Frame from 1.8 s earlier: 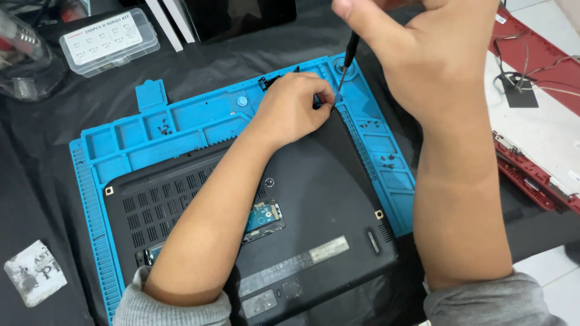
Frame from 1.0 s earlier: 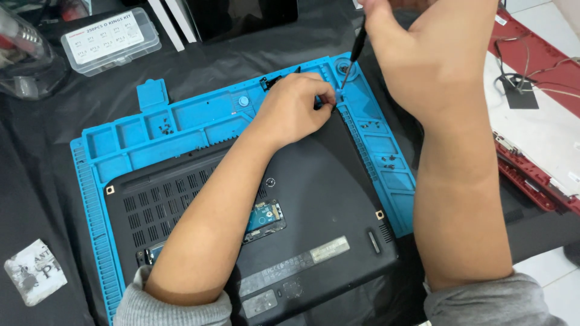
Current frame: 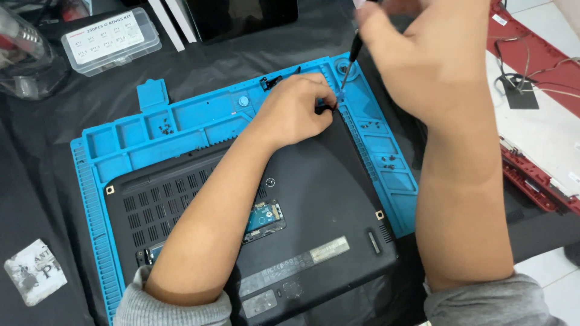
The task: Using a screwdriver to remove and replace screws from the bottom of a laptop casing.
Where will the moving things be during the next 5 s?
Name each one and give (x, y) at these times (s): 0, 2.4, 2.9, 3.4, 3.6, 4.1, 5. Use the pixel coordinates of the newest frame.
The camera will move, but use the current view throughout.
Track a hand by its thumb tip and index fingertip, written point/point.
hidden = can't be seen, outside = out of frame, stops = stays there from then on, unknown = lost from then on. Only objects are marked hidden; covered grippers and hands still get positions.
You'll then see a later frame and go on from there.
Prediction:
black precision screwdriver with blue cap and blue-taped tip: (355, 49) hidden hidden hidden (286, 131) (259, 133) (274, 140)
left hand: (325, 114)/(331, 106) (269, 105)/(270, 98) (160, 115)/(169, 109) (239, 164)/(235, 140) (242, 175)/(241, 144) stops

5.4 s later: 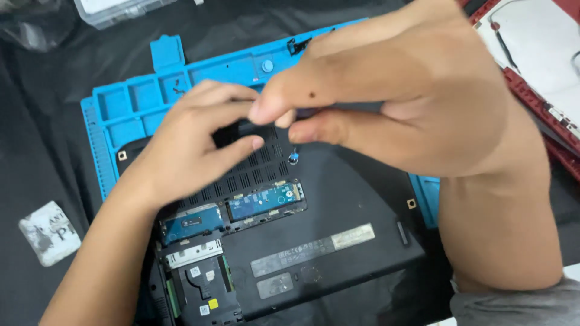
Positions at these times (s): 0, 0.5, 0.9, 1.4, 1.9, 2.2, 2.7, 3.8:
black precision screwdriver with blue cap and blue-taped tip: (303, 116) (287, 122) (295, 134) (293, 114) (286, 120) (292, 112) (293, 131) (276, 110)
left hand: (260, 147)/(264, 114) (288, 145)/(286, 134) (297, 151)/(279, 135) (277, 160)/(285, 116) (277, 161)/(282, 118) (277, 162)/(282, 117) (279, 159)/(282, 117) (281, 158)/(282, 118)
right hand: (286, 128)/(265, 99) (269, 132)/(242, 112) (289, 158)/(258, 120) (302, 114)/(263, 69) (302, 115)/(262, 79) (309, 104)/(271, 57) (293, 134)/(249, 80) (278, 120)/(237, 61)

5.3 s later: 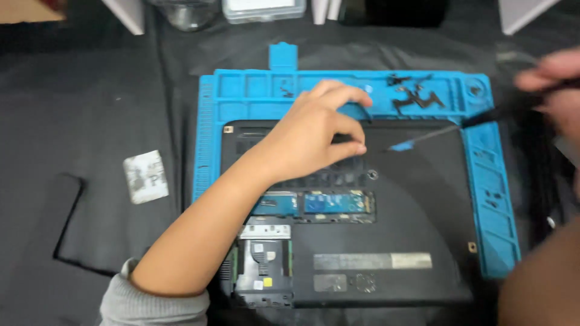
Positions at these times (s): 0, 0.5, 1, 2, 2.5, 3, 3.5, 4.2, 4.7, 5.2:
black precision screwdriver with blue cap and blue-taped tip: hidden hidden (564, 171) outside outside (556, 211) (579, 230) (561, 231) (576, 225) (576, 214)
left hand: (358, 153)/(354, 145) (271, 94)/(274, 76) (371, 204)/(393, 167) (366, 214)/(392, 173) (367, 215)/(393, 174) (372, 216)/(397, 175) (372, 216)/(397, 175) (369, 213)/(393, 173) stops

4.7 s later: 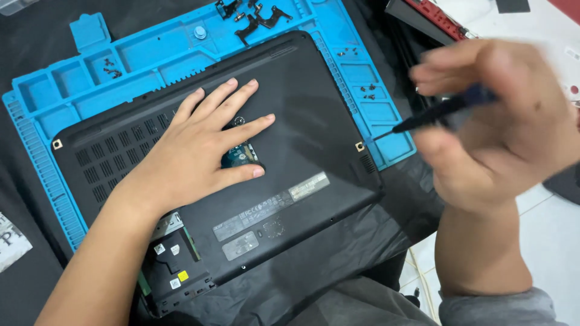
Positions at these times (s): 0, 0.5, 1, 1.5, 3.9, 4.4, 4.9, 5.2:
black precision screwdriver with blue cap and blue-taped tip: (430, 115) (434, 101) (427, 109) (429, 109) hidden hidden (482, 146) (523, 151)
left hand: (262, 176)/(272, 122) (262, 174)/(271, 120) (261, 175)/(270, 121) (262, 175)/(270, 121) (269, 182)/(263, 176) (103, 77)/(89, 55) (322, 203)/(334, 152) (346, 213)/(368, 160)
right hand: (428, 123)/(501, 55) (455, 94)/(511, 43) (436, 107)/(504, 54) (432, 104)/(501, 52) unknown

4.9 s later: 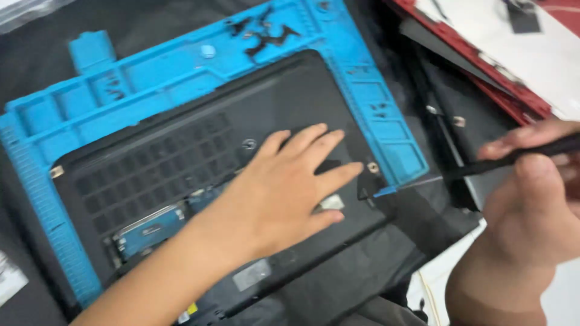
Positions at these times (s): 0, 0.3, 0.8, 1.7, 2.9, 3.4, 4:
black precision screwdriver with blue cap and blue-taped tip: (498, 163) (539, 169) (502, 252) (499, 212) (507, 212) (494, 210) (509, 219)
left hand: (340, 217)/(352, 166) (362, 227)/(384, 174) (360, 228)/(381, 172) (358, 227)/(375, 173) stops
right hand: (554, 144)/(568, 130) (577, 173)/outside (491, 269)/(530, 244) (482, 226)/outside (526, 247)/(577, 188) (518, 221)/(578, 185) (509, 221)/outside

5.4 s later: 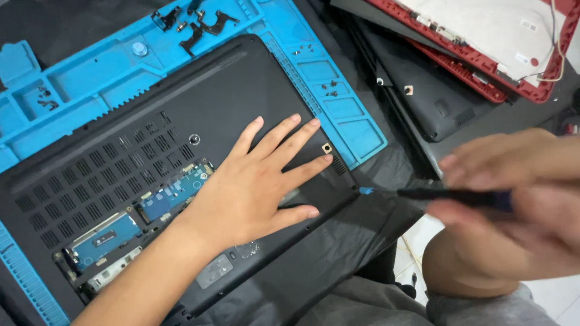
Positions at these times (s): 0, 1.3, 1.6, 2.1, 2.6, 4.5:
black precision screwdriver with blue cap and blue-taped tip: (444, 195) (448, 184) (438, 185) (431, 197) (432, 189) hidden
left hand: (318, 215)/(328, 159) (320, 215)/(331, 156) (321, 219)/(330, 161) (322, 217)/(331, 160) (321, 217)/(331, 160) (41, 90)/(24, 79)
right hand: (445, 173)/(466, 159) (455, 188)/(511, 153) (439, 183)/outside (445, 191)/(507, 151) (438, 194)/(524, 156) unknown

